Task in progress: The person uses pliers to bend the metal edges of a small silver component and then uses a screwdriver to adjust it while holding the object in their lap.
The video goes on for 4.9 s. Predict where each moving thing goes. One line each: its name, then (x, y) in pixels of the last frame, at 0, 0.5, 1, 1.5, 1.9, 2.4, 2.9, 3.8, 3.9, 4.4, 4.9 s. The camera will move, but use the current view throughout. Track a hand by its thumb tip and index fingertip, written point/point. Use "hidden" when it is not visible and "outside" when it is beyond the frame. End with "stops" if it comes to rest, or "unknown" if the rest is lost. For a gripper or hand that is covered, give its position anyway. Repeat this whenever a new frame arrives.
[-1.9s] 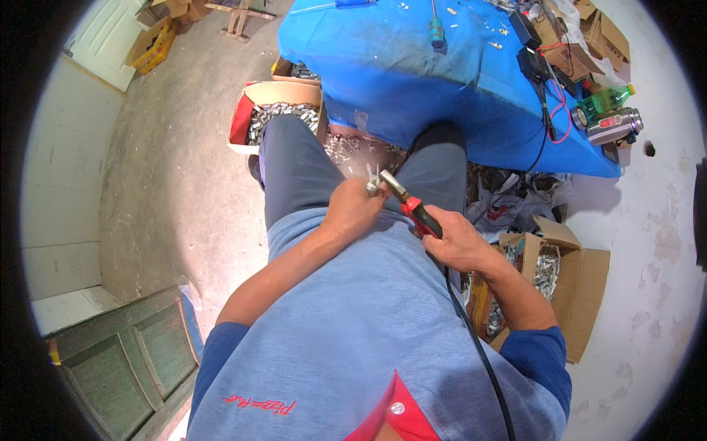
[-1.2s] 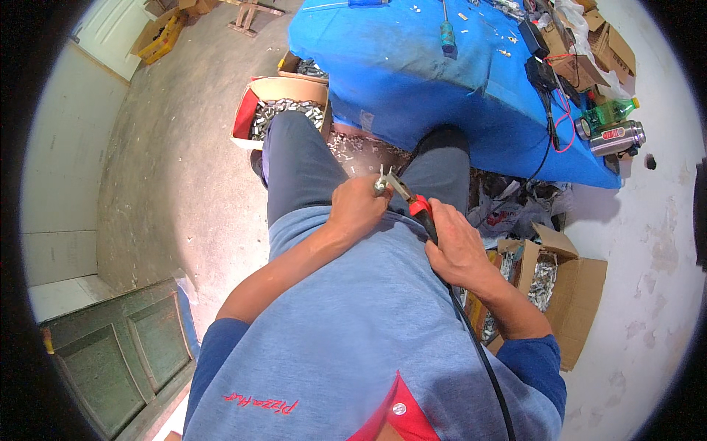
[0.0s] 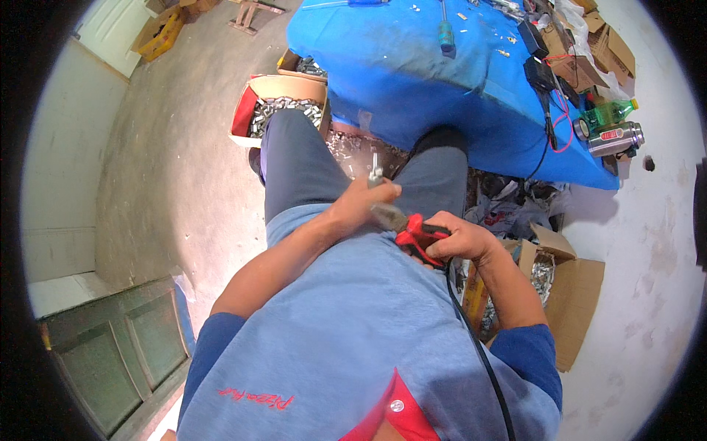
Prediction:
red and black pliers: (413, 233) (426, 177) (417, 194) (421, 198) (423, 195) (423, 202) (424, 198) (420, 203) (419, 206) (419, 201) (412, 183)
left hand: (399, 189)/(391, 200) (385, 175)/(375, 187) (391, 186)/(385, 185) (394, 188)/(384, 192) (394, 188)/(383, 188) (392, 190)/(382, 192) (393, 186)/(380, 190) (390, 192)/(379, 194) (387, 196)/(377, 196) (395, 190)/(386, 200) (378, 188)/(372, 192)
right hand: (434, 257)/(411, 249) (435, 213)/(420, 187) (431, 229)/(434, 184) (439, 231)/(435, 194) (436, 227)/(439, 187) (437, 232)/(430, 208) (438, 231)/(437, 197) (433, 235)/(422, 225) (433, 236)/(421, 229) (429, 234)/(424, 215) (431, 191)/(428, 172)

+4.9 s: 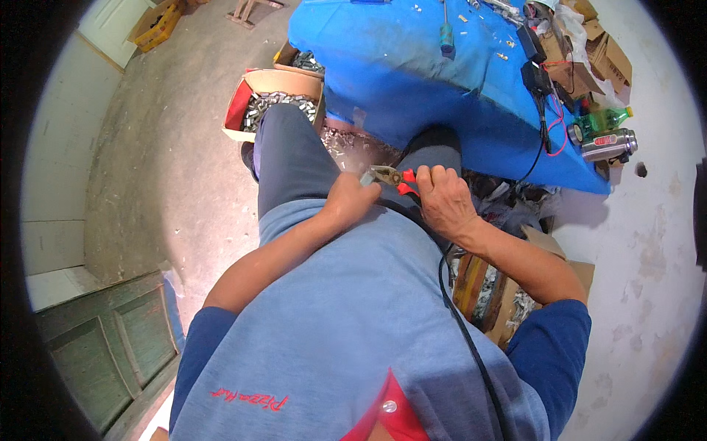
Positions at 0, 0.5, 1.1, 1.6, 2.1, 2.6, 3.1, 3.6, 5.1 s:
red and black pliers: (409, 182) (414, 176) (424, 212) (421, 213) stops
left hand: (374, 185)/(368, 189) (385, 180)/(378, 186) (387, 182)/(381, 187) (391, 185)/(385, 189) (393, 186)/(389, 191) (395, 188)/(390, 192) (396, 189)/(391, 194) (389, 191)/(390, 192) (385, 187)/(385, 193)
right hand: (427, 190)/(425, 172) (428, 210)/(401, 187) (454, 240)/(416, 228) (454, 232)/(410, 229) (453, 232)/(409, 230) (455, 235)/(409, 232) (454, 236)/(410, 237) (446, 238)/(408, 236) (439, 228)/(408, 240)

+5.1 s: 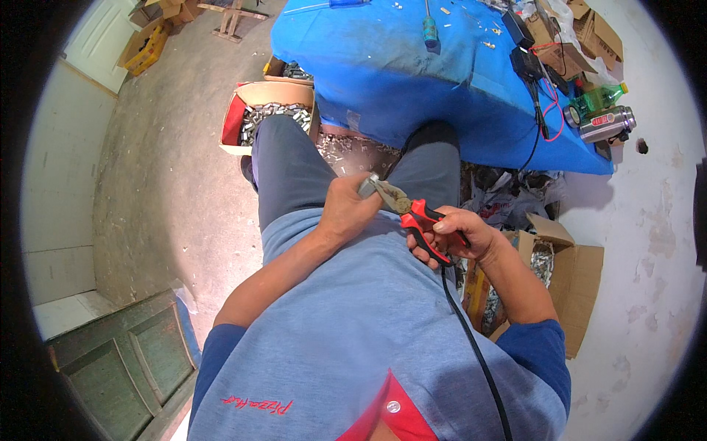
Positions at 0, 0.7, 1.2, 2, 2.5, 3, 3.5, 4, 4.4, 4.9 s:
red and black pliers: (415, 216) (401, 209) (410, 206) (411, 210) (414, 171) (412, 214) stops
left hand: (380, 189)/(382, 195) (370, 179)/(368, 184) (376, 181)/(375, 183) (375, 189)/(370, 191) (380, 190)/(374, 199) (380, 189)/(379, 195) stops
right hand: (437, 225)/(408, 240) (412, 234)/(408, 220) (432, 218)/(408, 226) (423, 227)/(411, 232) (425, 198)/(403, 185) (440, 234)/(407, 230) (432, 230)/(404, 232) (432, 226)/(406, 232) (435, 232)/(408, 236) (438, 226)/(407, 235)

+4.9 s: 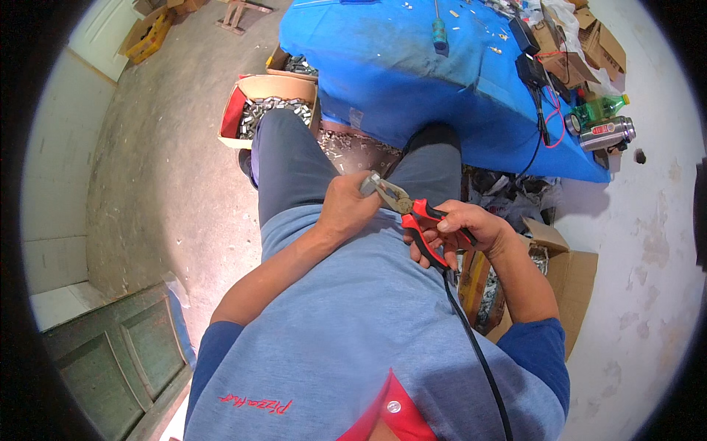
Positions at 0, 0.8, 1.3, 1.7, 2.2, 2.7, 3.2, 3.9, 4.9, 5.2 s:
red and black pliers: (416, 216) (419, 215) (420, 214) (419, 213) (416, 217) (417, 216) (421, 221) (416, 220) (407, 157) (407, 156)
left hand: (379, 188)/(380, 191) (381, 189)/(378, 193) (384, 187)/(376, 194) (384, 186)/(378, 193) (389, 193)/(384, 196) (387, 191)/(383, 195) (385, 190)/(380, 190) (389, 187)/(381, 194) (393, 193)/(384, 206) (395, 199)/(387, 209)
right hand: (443, 226)/(410, 234) (444, 229)/(414, 236) (438, 230)/(420, 233) (438, 227)/(419, 234) (438, 232)/(416, 238) (441, 231)/(412, 237) (448, 233)/(412, 241) (443, 229)/(407, 241) (386, 182)/(384, 171) (388, 182)/(386, 170)

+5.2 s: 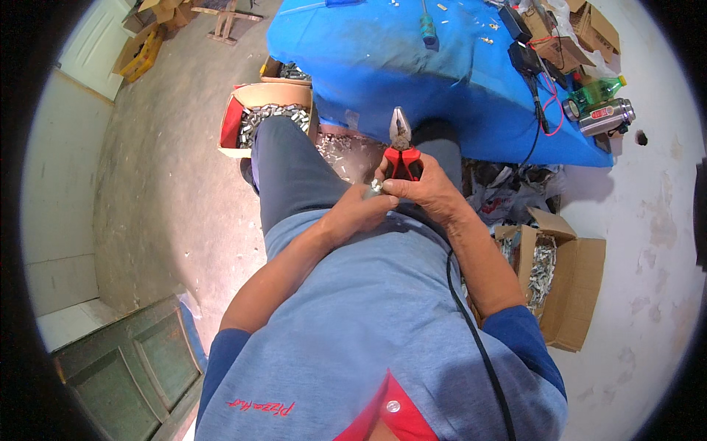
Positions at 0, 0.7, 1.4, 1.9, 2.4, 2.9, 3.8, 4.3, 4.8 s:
red and black pliers: (402, 157) (399, 166) (402, 155) (417, 195) (420, 200) (409, 188) (414, 197) (416, 199) (419, 200)
left hand: (394, 200)/(387, 211) (400, 205)/(396, 209) (396, 196)/(395, 200) (381, 185)/(372, 197) (377, 179)/(370, 192) (384, 187)/(386, 191) (398, 209)/(397, 215) (399, 210)/(402, 213) (398, 210)/(394, 217)
right hand: (385, 184)/(382, 172) (382, 193)/(382, 176) (389, 176)/(385, 165) (434, 228)/(399, 207) (445, 235)/(417, 218) (430, 212)/(416, 171) (435, 217)/(414, 180) (434, 217)/(416, 186) (435, 216)/(418, 189)

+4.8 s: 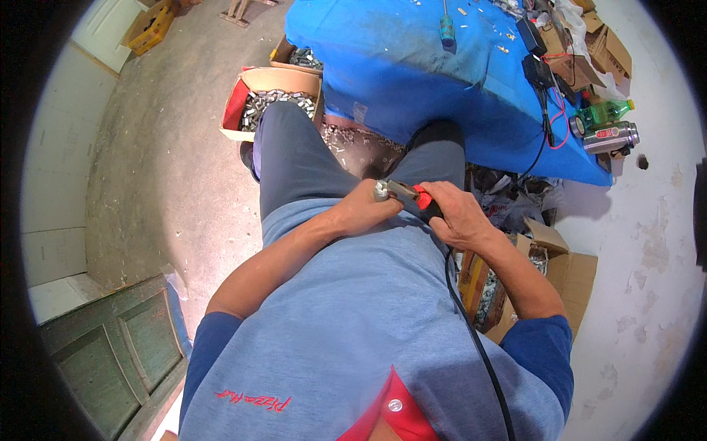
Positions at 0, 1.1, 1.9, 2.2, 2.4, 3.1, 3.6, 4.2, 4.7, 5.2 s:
red and black pliers: (423, 198) (417, 206) (416, 206) (422, 204) (426, 203) (426, 212) (427, 203) (418, 208) stops
small silver metal component: (381, 192) (375, 178) (375, 174) (376, 177) (377, 180) (380, 183) (379, 183) stops
left hand: (401, 206)/(396, 212) (390, 182)/(386, 188) (382, 177)/(382, 177) (384, 181)/(382, 181) (386, 185)/(384, 185) (388, 186)/(379, 193) (392, 192)/(378, 203) (385, 183)/(377, 192) (384, 187)/(380, 190) (383, 188)/(382, 188)
right hand: (437, 215)/(423, 187) (442, 222)/(413, 224) (436, 221)/(409, 222) (442, 218)/(418, 222) (446, 215)/(422, 217) (444, 223)/(422, 228) (425, 234)/(421, 226) (433, 234)/(425, 224) (431, 234)/(426, 230) (425, 233)/(419, 228)

